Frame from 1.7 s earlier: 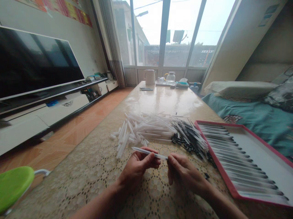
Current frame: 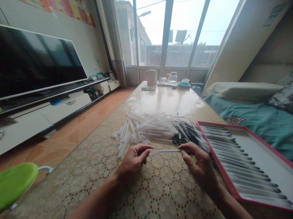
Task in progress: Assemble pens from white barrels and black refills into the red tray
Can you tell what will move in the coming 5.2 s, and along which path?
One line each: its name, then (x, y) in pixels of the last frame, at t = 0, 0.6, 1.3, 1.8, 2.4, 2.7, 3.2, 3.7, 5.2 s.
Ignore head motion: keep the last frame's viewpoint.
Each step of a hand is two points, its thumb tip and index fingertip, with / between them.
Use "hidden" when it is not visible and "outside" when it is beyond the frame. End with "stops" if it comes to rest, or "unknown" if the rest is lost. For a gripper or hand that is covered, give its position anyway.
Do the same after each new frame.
white pen barrel: (167, 151) (167, 149) (162, 156) (163, 162) hidden hidden hidden hidden hidden
left hand: (153, 151)/(154, 150) (152, 150)/(155, 150) (156, 153)/(154, 154) (159, 159)/(156, 159) (150, 145)/(148, 142) (150, 145)/(149, 143) (150, 147)/(149, 147) (154, 151)/(153, 152) (145, 145)/(144, 145)
right hand: (182, 152)/(178, 152) (182, 151)/(179, 151) (171, 161)/(170, 163) (168, 166)/(173, 175) unknown

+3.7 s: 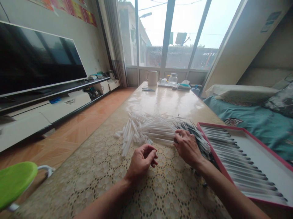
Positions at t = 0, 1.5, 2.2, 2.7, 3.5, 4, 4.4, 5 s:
white pen barrel: hidden (146, 145) (142, 144) (154, 151) (149, 146) (150, 147) (152, 149) (154, 151)
black pen refill: hidden (195, 140) (168, 147) hidden hidden hidden hidden hidden
small black pen tip: hidden hidden hidden hidden hidden (176, 149) (170, 152) (171, 154)
left hand: (158, 150)/(157, 151) (150, 144)/(148, 145) (145, 143)/(144, 143) (158, 151)/(159, 150) (152, 146)/(152, 145) (155, 147)/(154, 146) (157, 149)/(158, 148) (160, 151)/(160, 150)
right hand: (177, 142)/(175, 141) (194, 143)/(194, 144) (182, 152)/(180, 152) (179, 152)/(173, 148) (184, 147)/(181, 147) (178, 150)/(175, 151) (171, 155)/(171, 155) (172, 153)/(171, 161)

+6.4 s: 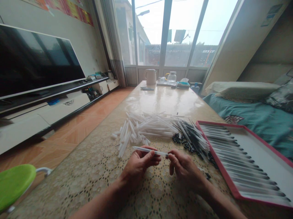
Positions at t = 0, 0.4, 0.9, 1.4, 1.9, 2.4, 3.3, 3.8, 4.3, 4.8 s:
white pen barrel: (151, 151) (150, 151) (151, 151) (151, 156) (165, 144) (165, 143) (163, 151) (161, 157) (163, 159) (207, 137)
translucent white pen cap: hidden hidden hidden hidden hidden (139, 148) (148, 148) hidden hidden hidden
left hand: (155, 151)/(156, 151) (155, 152)/(156, 151) (156, 152)/(157, 152) (163, 160)/(163, 159) (139, 148)/(144, 143) (147, 147)/(146, 144) (150, 147)/(151, 148) (156, 153)/(155, 154) (157, 156)/(157, 156) (152, 147)/(149, 141)
right hand: (168, 156)/(168, 164) (168, 156)/(168, 162) (168, 156)/(168, 165) (165, 162)/(164, 162) (173, 153)/(172, 157) (176, 152)/(172, 149) (176, 157)/(172, 155) (169, 161)/(170, 165) (167, 163)/(169, 170) (206, 139)/(200, 137)

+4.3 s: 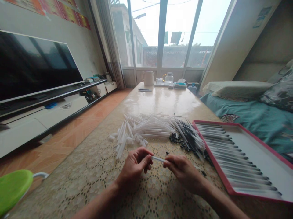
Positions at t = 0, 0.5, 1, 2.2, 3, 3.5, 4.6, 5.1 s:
white pen barrel: (159, 159) (201, 136) hidden hidden hidden hidden hidden hidden
black pen refill: hidden (180, 161) (180, 161) (180, 161) (178, 153) (163, 150) hidden hidden
left hand: (154, 156)/(153, 157) (148, 147)/(146, 142) (148, 147)/(147, 144) (151, 150)/(152, 147) (140, 143)/(143, 146) (138, 144)/(138, 144) (143, 147)/(146, 146) (145, 147)/(147, 147)
right hand: (164, 162)/(166, 170) (201, 137)/(195, 136) (223, 139)/(219, 138) (175, 135)/(173, 137) (181, 156)/(182, 159) (174, 154)/(176, 159) (176, 146)/(172, 146) (172, 148)/(170, 149)

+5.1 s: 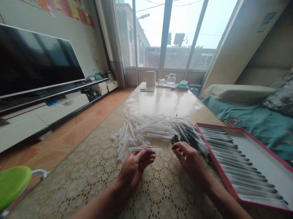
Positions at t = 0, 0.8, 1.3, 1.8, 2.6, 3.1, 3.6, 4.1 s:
white pen barrel: (145, 150) (149, 152) (150, 152) (149, 152) (150, 152) (150, 153) (151, 153) (162, 146)
small black pen tip: (174, 148) (167, 154) (167, 155) (166, 155) (167, 155) hidden hidden hidden
left hand: (148, 149)/(150, 148) (153, 150)/(155, 151) (154, 151)/(156, 152) (153, 151)/(155, 152) (153, 151)/(156, 152) (154, 152)/(157, 153) (154, 153)/(157, 154) (145, 150)/(147, 143)
right hand: (175, 151)/(173, 152) (167, 156)/(167, 157) (168, 154)/(168, 164) (167, 156)/(166, 162) (167, 158)/(167, 162) (167, 156)/(168, 166) (167, 157)/(168, 166) (170, 155)/(168, 158)

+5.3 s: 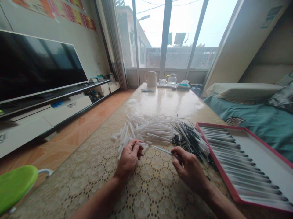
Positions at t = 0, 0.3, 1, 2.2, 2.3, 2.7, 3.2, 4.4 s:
white pen barrel: (163, 151) (160, 152) (159, 157) hidden hidden hidden hidden hidden
left hand: (142, 143)/(144, 144) (144, 143)/(146, 147) (153, 151)/(151, 157) (144, 143)/(143, 142) (144, 143)/(143, 143) (144, 143)/(144, 144) (144, 144)/(143, 145) (150, 148)/(153, 151)
right hand: (174, 158)/(171, 158) (174, 160)/(170, 159) (168, 161)/(170, 166) (235, 142)/(231, 141) (231, 143)/(227, 141) (229, 144)/(225, 143) (173, 144)/(170, 144) (196, 141)/(197, 141)

